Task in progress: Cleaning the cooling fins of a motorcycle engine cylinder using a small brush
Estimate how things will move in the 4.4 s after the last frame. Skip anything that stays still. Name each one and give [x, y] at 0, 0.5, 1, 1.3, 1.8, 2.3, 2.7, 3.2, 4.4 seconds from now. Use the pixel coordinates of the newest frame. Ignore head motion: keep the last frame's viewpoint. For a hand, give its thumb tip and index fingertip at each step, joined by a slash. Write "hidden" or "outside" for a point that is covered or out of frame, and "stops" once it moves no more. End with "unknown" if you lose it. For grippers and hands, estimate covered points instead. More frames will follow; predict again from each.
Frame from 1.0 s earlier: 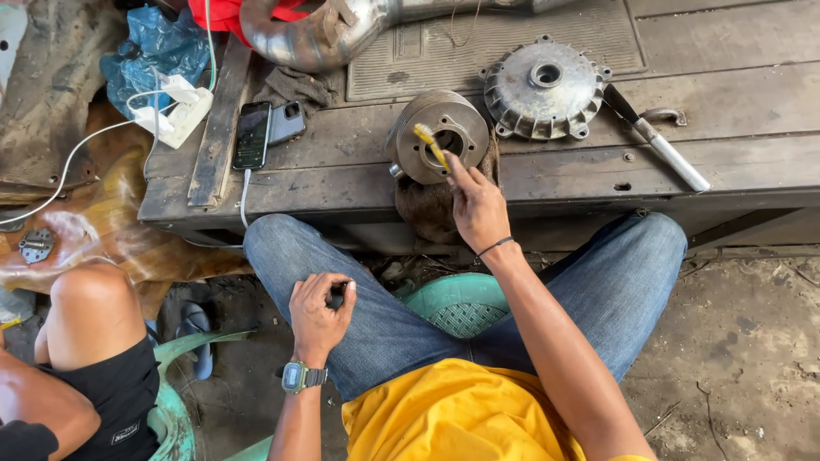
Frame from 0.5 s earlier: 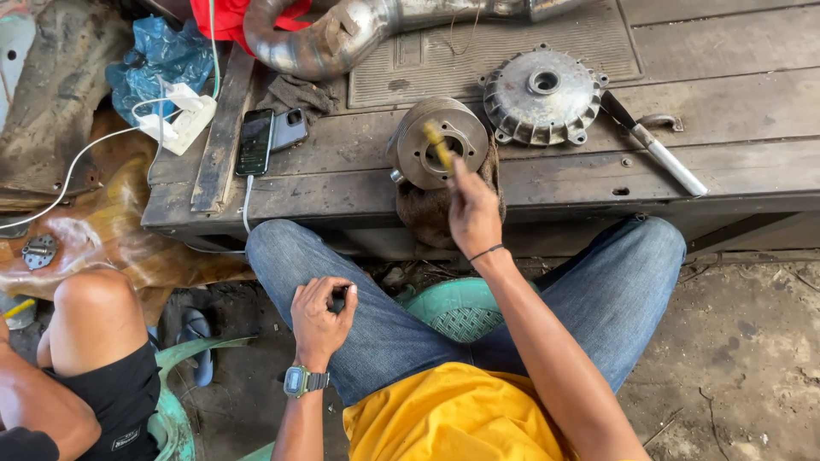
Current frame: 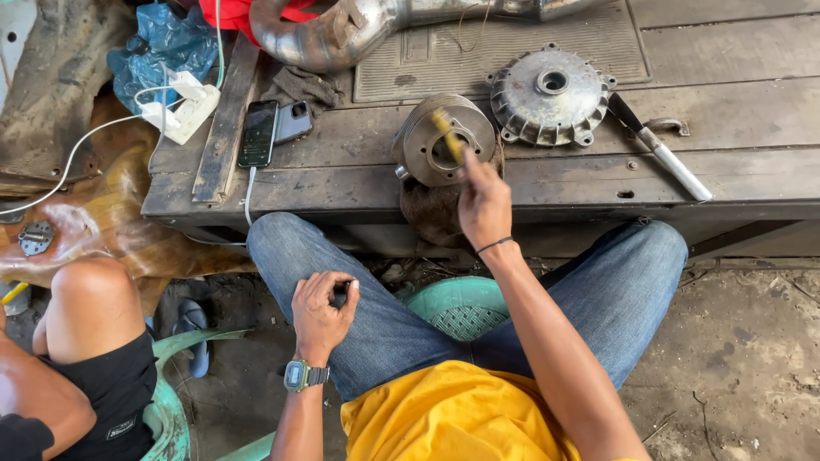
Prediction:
small yellow brush: [452, 140] [467, 134] [476, 129] [477, 128] [452, 156] [443, 170] [448, 188] [455, 184] [455, 207]
right hand: [464, 173]/[461, 147] [472, 172]/[469, 148] [475, 172]/[470, 145] [477, 169]/[475, 143] [467, 189]/[458, 170] [477, 190]/[458, 175] [479, 178]/[471, 181] [493, 181]/[484, 182] [456, 218]/[444, 234]

